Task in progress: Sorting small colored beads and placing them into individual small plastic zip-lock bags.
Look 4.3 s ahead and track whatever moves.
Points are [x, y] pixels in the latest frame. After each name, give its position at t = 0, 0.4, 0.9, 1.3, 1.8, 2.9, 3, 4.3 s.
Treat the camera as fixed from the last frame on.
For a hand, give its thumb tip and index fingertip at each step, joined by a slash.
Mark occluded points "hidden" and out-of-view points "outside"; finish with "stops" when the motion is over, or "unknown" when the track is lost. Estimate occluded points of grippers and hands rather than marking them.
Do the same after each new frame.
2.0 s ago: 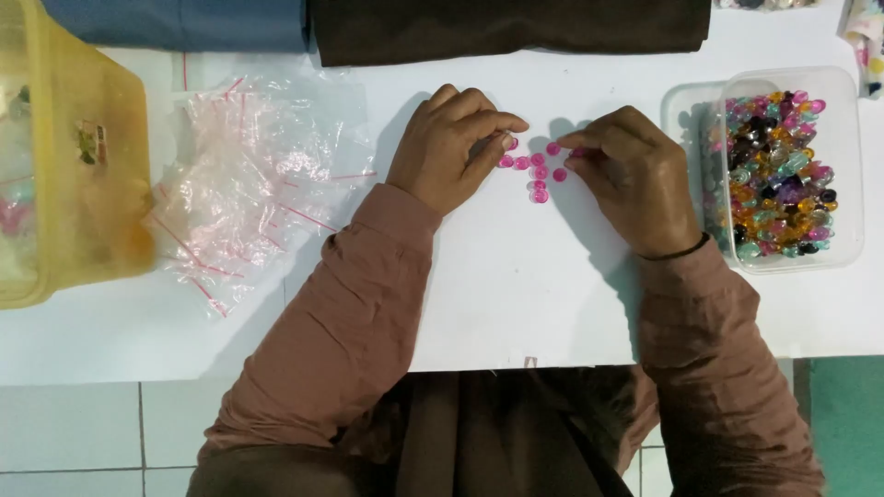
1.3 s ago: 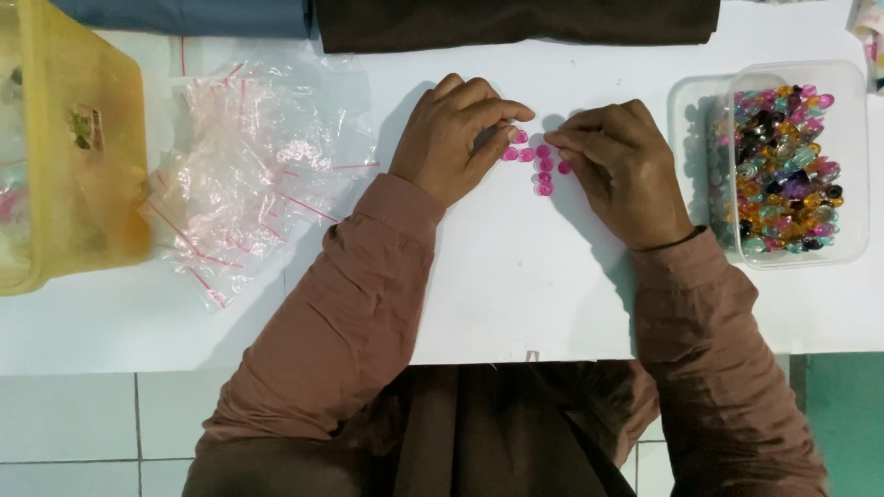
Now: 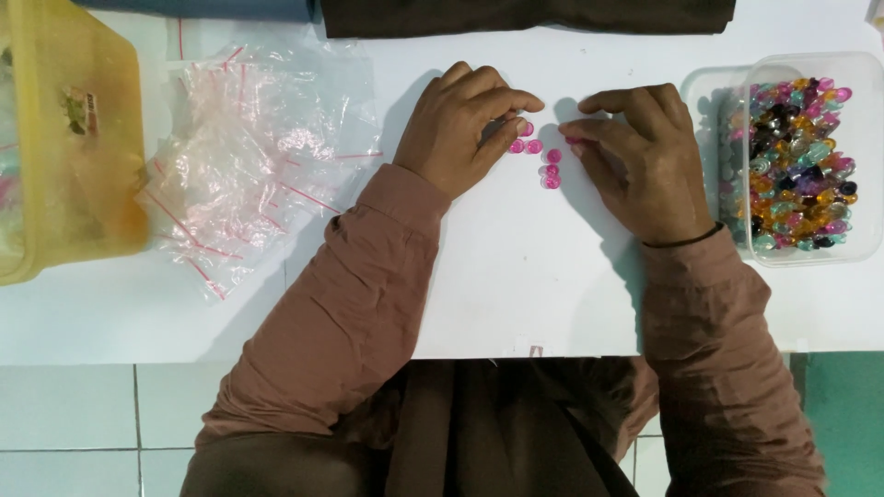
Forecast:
pink beads: [546, 152] [552, 149] [536, 153] [551, 149] [561, 147] [524, 144] stops
left hand: [515, 120]/[538, 110] [516, 120]/[539, 108] [518, 119]/[538, 111] [534, 145]/[544, 113] [547, 156]/[565, 112] [515, 176]/[523, 109] [514, 176]/[522, 106] [515, 155]/[521, 119]
right hand: [575, 134]/[569, 129] [552, 162]/[548, 156] [550, 161]/[543, 162] [588, 124]/[573, 125] [593, 137]/[581, 124] [527, 160]/[517, 116] [523, 164]/[513, 114] [552, 157]/[543, 129]

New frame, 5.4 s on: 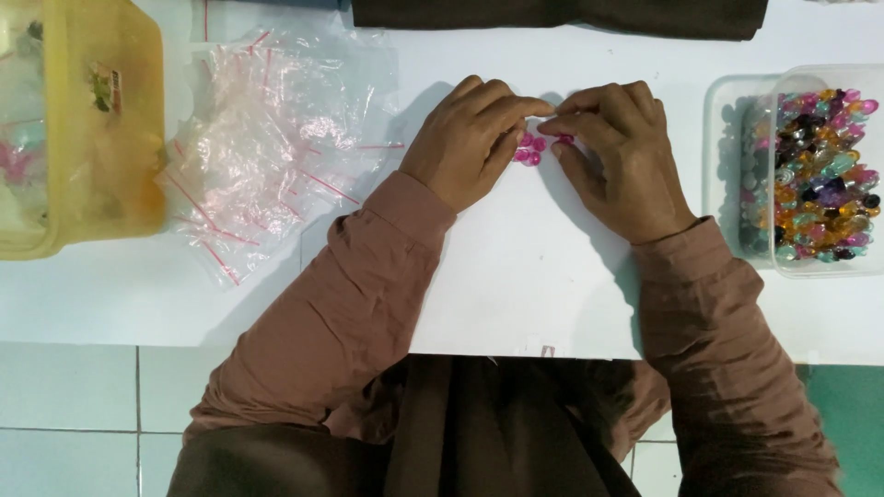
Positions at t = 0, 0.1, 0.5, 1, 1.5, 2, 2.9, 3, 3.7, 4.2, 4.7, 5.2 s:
small clear zip-lock bag: hidden hidden hidden hidden hidden hidden hidden hidden [253, 156] [519, 46] [532, 73] [503, 95]
left hand: [518, 125]/[546, 109] [513, 123]/[545, 109] [526, 169]/[557, 108] [535, 164]/[559, 104] [540, 170]/[557, 110] [548, 196]/[560, 81] [211, 212]/[130, 169] [238, 212]/[113, 164] [232, 209]/[107, 157] [483, 58]/[495, 45] [505, 69]/[506, 70] [509, 105]/[524, 13]
right hand: [558, 140]/[546, 125] [558, 143]/[547, 123] [543, 180]/[560, 109] [571, 163]/[561, 116] [569, 162]/[560, 122] [549, 194]/[560, 102] [199, 192]/[138, 134] [219, 187]/[166, 141] [272, 131]/[253, 122] [519, 76]/[524, 78] [547, 80]/[548, 56] [517, 117]/[523, 122]

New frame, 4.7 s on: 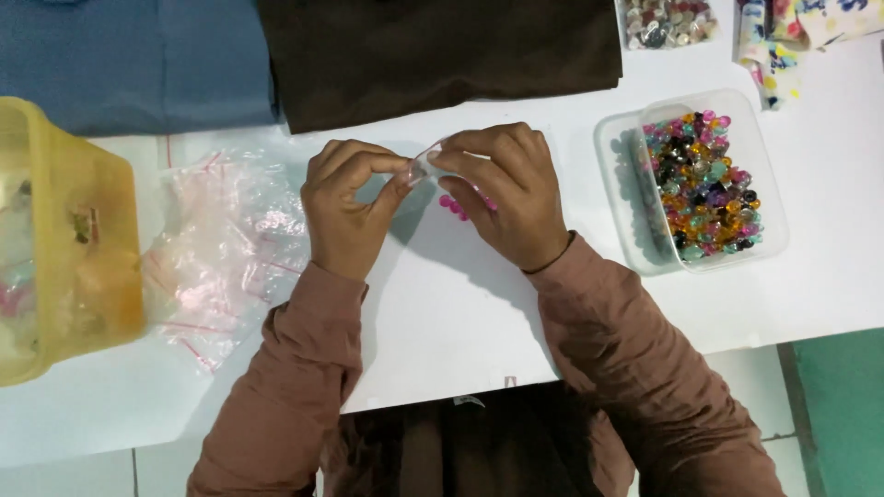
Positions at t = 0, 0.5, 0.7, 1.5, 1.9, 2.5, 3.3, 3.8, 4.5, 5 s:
pink beads: [457, 206] [457, 206] [457, 206] [457, 206] [464, 213] [475, 226] [439, 261] [430, 230] [421, 198] [405, 206]
small clear zip-lock bag: [430, 166] [412, 185] [410, 195] [391, 185] [401, 196] [414, 201] [429, 191] [406, 192] [413, 200] [409, 203]
left hand: [411, 165]/[411, 165] [425, 187]/[411, 127] [435, 193]/[432, 167] [424, 183]/[404, 167] [435, 200]/[424, 185] [450, 210]/[437, 199] [462, 203]/[445, 193] [443, 199]/[433, 182] [446, 209]/[438, 191] [451, 212]/[429, 201]
right hand: [440, 170]/[433, 155] [424, 201]/[430, 204] [414, 230]/[420, 205] [449, 180]/[431, 160] [460, 216]/[446, 208] [460, 182]/[449, 173] [404, 202]/[369, 204] [472, 245]/[451, 213] [478, 206]/[467, 210] [415, 200]/[394, 204]

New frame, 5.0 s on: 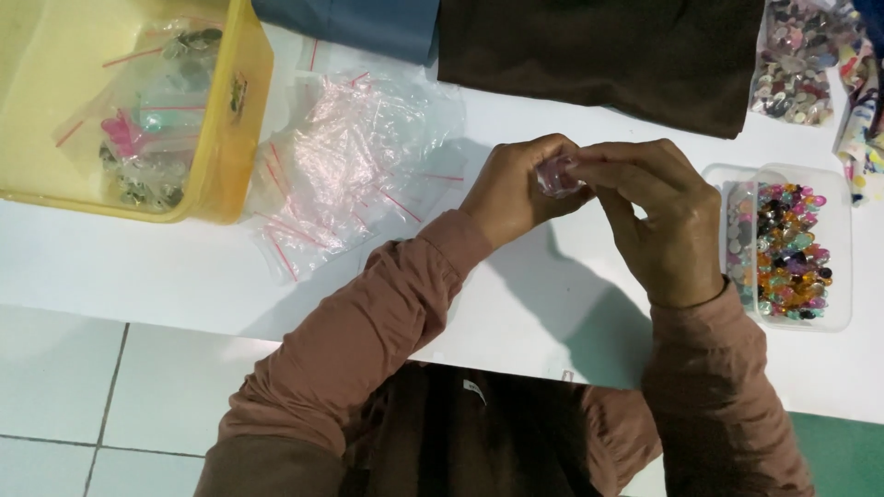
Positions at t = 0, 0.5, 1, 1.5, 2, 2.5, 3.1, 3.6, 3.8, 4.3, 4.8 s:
pink beads: [557, 177] [547, 183] [575, 206] [571, 195] [586, 217] [568, 230] [565, 223] [584, 188] [582, 201] [575, 207] [571, 203]
small clear zip-lock bag: [558, 175] [553, 180] [591, 184] [596, 175] [588, 190] [575, 209] [575, 200] [593, 172] [598, 178] [588, 191] [586, 183]
left hand: [595, 196]/[581, 179] [586, 197]/[597, 160] [584, 189]/[597, 163] [598, 212]/[596, 171] [603, 205]/[598, 159] [593, 176]/[586, 175] [588, 157]/[583, 169] [612, 204]/[613, 141] [601, 161]/[605, 185] [602, 172]/[594, 168] [592, 158]/[586, 166]
right hand: [591, 170]/[575, 168] [567, 183]/[569, 166] [630, 158]/[637, 138] [631, 155]/[626, 165] [612, 163]/[614, 175] [592, 171]/[594, 182] [605, 168]/[606, 181] [656, 168]/[602, 169] [653, 157]/[648, 146] [597, 175]/[605, 177] [634, 157]/[601, 178]

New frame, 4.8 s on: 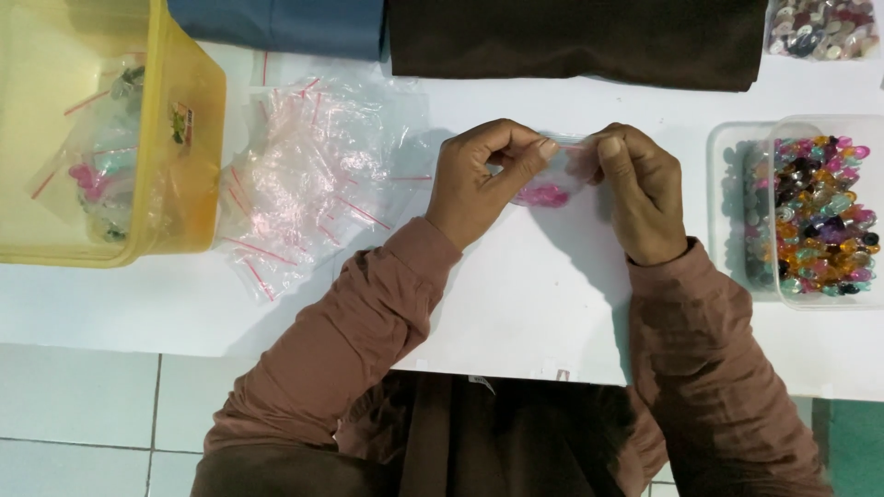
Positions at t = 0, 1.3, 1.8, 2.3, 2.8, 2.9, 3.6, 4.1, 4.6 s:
pink beads: [541, 195] [550, 157] [558, 170] [558, 184] [549, 156] [549, 158] [549, 175] [545, 182] [551, 188]
small clear zip-lock bag: [555, 171] [566, 118] [567, 192] [569, 196] [548, 158] [564, 147] [567, 140] [560, 155] [564, 173]
left hand: [553, 145]/[551, 153] [563, 169]/[560, 122] [551, 162]/[553, 123] [560, 177]/[565, 135] [525, 120]/[557, 116] [516, 121]/[553, 121] [551, 154]/[548, 150] [550, 152]/[549, 147] [564, 162]/[562, 154]
right hand: [608, 135]/[577, 161] [546, 174]/[559, 156] [580, 153]/[576, 135] [580, 149]/[578, 127] [578, 157]/[576, 147] [581, 149]/[579, 144] [545, 167]/[552, 157] [566, 159]/[570, 153] [574, 159]/[583, 158]

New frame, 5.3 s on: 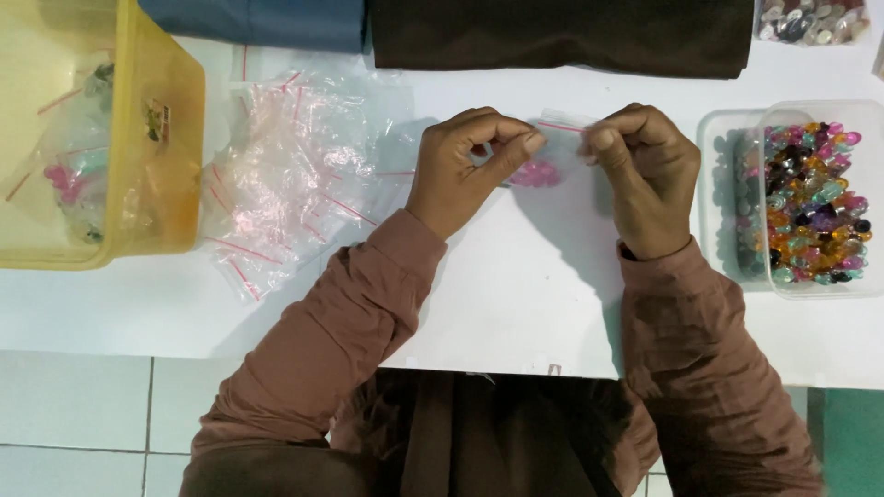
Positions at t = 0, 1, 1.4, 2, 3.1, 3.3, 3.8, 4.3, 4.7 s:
pink beads: [535, 174] [214, 185] outside [126, 93] stops
small clear zip-lock bag: [552, 149] [220, 145] outside [117, 108] stops
few amber beads: hidden hidden hidden hidden hidden hidden [863, 258] [840, 235] [614, 200]
amber bead: hidden hidden hidden hidden hidden [826, 198] [831, 187] [729, 183] hidden
left hand: [537, 138]/[541, 141] [266, 144]/[273, 118] outside [141, 134]/[132, 82] [785, 218]/[811, 213] [827, 216]/[865, 210] [841, 205]/[874, 194] [740, 198]/[761, 179] [568, 189]/[592, 174]
right hand: [595, 125]/[587, 133] [371, 139]/[377, 112] [115, 96]/[84, 98] [414, 205]/[361, 177] [847, 246]/[856, 222] [866, 247]/[870, 225] [821, 253]/[817, 237] [834, 242]/[842, 227] [611, 203]/[605, 186]

